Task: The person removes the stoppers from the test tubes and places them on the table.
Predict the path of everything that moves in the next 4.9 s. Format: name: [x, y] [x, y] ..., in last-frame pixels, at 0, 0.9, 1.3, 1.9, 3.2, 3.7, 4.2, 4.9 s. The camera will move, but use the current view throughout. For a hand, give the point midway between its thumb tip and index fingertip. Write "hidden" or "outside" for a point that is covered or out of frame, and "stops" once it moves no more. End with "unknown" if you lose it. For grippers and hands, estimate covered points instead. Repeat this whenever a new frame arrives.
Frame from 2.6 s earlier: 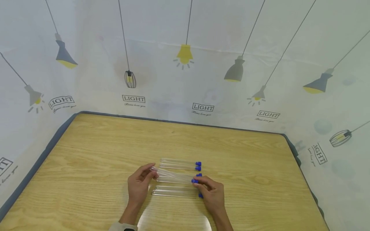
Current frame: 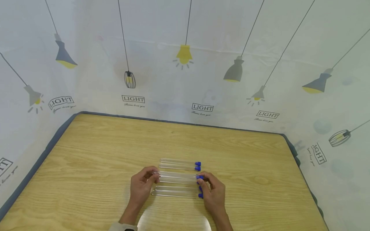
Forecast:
clear test tube: [176, 175] [171, 169] [172, 170] [175, 170] stops
blue stopper: [199, 177] [206, 173] [203, 172] [200, 172] stops
right hand: [201, 173] [204, 170] [202, 168] [200, 169] [200, 169] [201, 169] [204, 169] [203, 166]

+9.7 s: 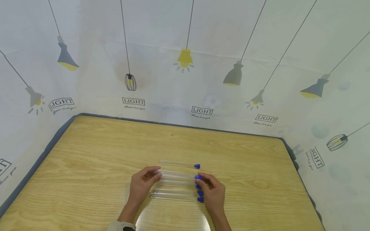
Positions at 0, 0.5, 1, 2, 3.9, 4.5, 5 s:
clear test tube: [176, 174] [177, 174] [177, 174] [172, 175] [145, 164] [159, 165] [164, 165]
blue stopper: [199, 177] [199, 177] [199, 176] [195, 182] [229, 177] [221, 176] [211, 173]
left hand: [162, 170] [162, 171] [163, 172] [159, 169] [132, 161] [143, 162] [150, 162]
right hand: [198, 174] [198, 174] [199, 173] [195, 179] [225, 172] [220, 172] [210, 170]

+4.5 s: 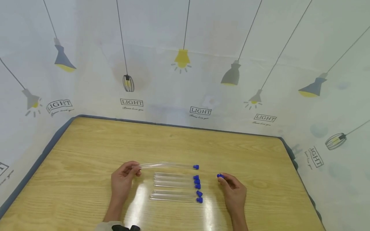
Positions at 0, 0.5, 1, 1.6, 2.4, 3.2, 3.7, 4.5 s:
clear test tube: [158, 166] [163, 166] [167, 169] [168, 170] [170, 171] stops
blue stopper: [220, 176] [210, 174] [204, 173] [201, 173] [197, 174] stops
left hand: [142, 163] [149, 163] [152, 165] [153, 165] stops
right hand: [218, 173] [209, 170] [203, 169] [203, 168] [200, 169] stops

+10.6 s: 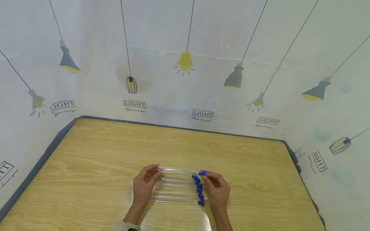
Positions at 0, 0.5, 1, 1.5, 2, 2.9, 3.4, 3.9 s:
blue stopper: [202, 173] [202, 174] [202, 176] [204, 175] [199, 178] [199, 179] [201, 180] [201, 182]

